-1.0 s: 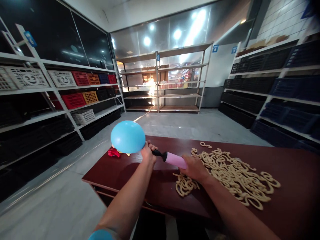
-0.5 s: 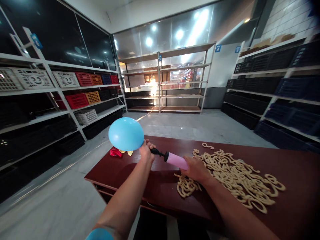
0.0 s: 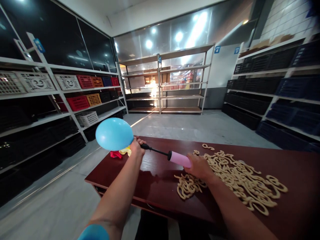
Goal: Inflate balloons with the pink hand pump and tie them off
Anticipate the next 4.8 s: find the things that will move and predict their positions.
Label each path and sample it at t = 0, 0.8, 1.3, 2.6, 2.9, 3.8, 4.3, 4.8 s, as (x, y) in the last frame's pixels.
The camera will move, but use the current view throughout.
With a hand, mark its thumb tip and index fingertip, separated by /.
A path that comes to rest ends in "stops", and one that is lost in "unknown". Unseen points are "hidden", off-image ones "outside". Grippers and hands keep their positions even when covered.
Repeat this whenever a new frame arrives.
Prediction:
light blue balloon: (114, 134) (131, 136) (128, 140) (172, 140) (192, 135) (148, 140) (161, 146) (152, 139)
pink hand pump: (179, 159) (177, 160) (178, 162) (213, 178) stops
beige string piece: hidden hidden hidden hidden hidden (174, 179) (174, 156) (163, 158)
left hand: (137, 137)/(138, 137) (151, 141)/(152, 142) (148, 144)/(149, 145) (179, 174)/(170, 177) (176, 168)/(174, 177) (156, 161)/(157, 163) (158, 158)/(160, 160) (163, 162)/(164, 162)
right hand: (187, 165)/(187, 160) (185, 167)/(186, 162) (187, 168)/(188, 162) (173, 171)/(167, 175) (179, 159)/(171, 160) (179, 176)/(178, 177) (175, 157)/(177, 157) (165, 157)/(167, 156)

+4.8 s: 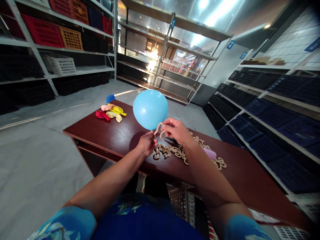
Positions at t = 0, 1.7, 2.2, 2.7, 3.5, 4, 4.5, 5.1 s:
light blue balloon: (150, 109) (150, 109) (155, 109) (160, 117) (155, 120) (151, 120) (157, 111) (150, 111)
beige string piece: (159, 128) (144, 125) (147, 127) (151, 130) (151, 133) (152, 133) (151, 134) (152, 138)
left hand: (155, 132)/(156, 132) (157, 121)/(157, 127) (157, 124)/(156, 129) (153, 129)/(151, 132) (151, 133)/(153, 138) (153, 133)/(157, 138) (151, 133)/(153, 138) (152, 135)/(155, 139)
right hand: (162, 127)/(163, 127) (144, 133)/(142, 136) unknown

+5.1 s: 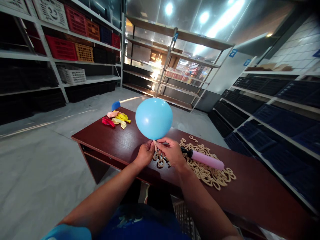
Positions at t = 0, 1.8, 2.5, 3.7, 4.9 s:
light blue balloon: (154, 118) (190, 125) stops
pink hand pump: (205, 159) hidden (177, 160) (162, 144) (173, 146)
red Hello Kitty balloon: (108, 122) (106, 118) (141, 132) (133, 127) (115, 104)
beige string piece: (155, 145) (173, 133) stops
left hand: (156, 142)/(158, 147) (107, 118)/(108, 118) (141, 131)/(141, 129) (138, 116)/(140, 126) (133, 105)/(133, 111)

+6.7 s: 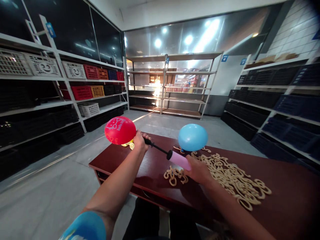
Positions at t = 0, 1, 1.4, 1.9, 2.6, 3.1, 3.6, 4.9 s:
pink hand pump: (179, 160) (180, 160) (171, 157) (171, 157) (170, 156) (171, 157) stops
red Hello Kitty balloon: (120, 131) (115, 130) (128, 133) (128, 131) (124, 128) (127, 129) (126, 130) (124, 133)
left hand: (141, 129)/(141, 135) (138, 131)/(137, 135) (148, 134)/(148, 140) (147, 134)/(148, 140) (147, 131)/(147, 137) (150, 134)/(150, 140) (147, 134)/(148, 140) (148, 135)/(150, 142)
right hand: (186, 168)/(187, 162) (187, 168)/(188, 162) (179, 165)/(180, 161) (179, 165)/(179, 160) (178, 164)/(179, 159) (178, 165)/(179, 160) (181, 165)/(181, 161) (179, 166)/(179, 162)

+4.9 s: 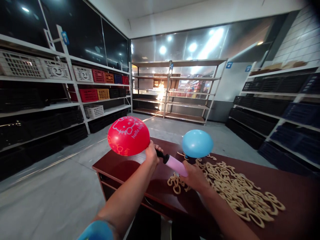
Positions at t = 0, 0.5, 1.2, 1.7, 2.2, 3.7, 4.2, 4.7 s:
pink hand pump: (175, 165) (177, 163) (178, 162) (197, 167) (210, 177) stops
red Hello Kitty balloon: (129, 136) (128, 127) (128, 131) (124, 135) (162, 132) (153, 142) (160, 142) (168, 139)
beige string piece: hidden hidden hidden hidden hidden (177, 170) (168, 162) (166, 164)
left hand: (152, 140)/(153, 146) (152, 135)/(153, 141) (155, 137)/(156, 144) (149, 140)/(151, 144) (176, 159)/(173, 164) (163, 156)/(164, 160) (169, 161)/(169, 163) (169, 162)/(168, 166)
right hand: (182, 173)/(183, 169) (184, 172)/(184, 164) (181, 171)/(182, 159) (187, 168)/(186, 156) unknown

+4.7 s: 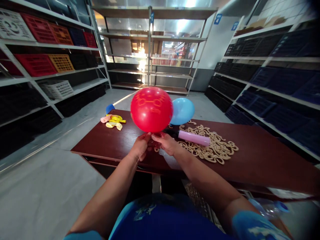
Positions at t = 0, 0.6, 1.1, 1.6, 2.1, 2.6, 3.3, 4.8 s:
red Hello Kitty balloon: (151, 110) (139, 111) (133, 115) (159, 114) (146, 111) (143, 116) (140, 116) (141, 117)
beige string piece: (151, 135) (145, 130) (129, 133) (137, 133) (140, 133) (140, 134) (146, 133) (146, 138)
left hand: (154, 133)/(153, 137) (145, 133)/(146, 136) (139, 130)/(138, 134) (143, 133)/(140, 136) (140, 131)/(144, 137) (142, 133)/(147, 138) (148, 134)/(152, 138) (145, 136)/(149, 141)
right hand: (152, 136)/(150, 137) (145, 121)/(143, 126) (149, 131)/(148, 136) unknown

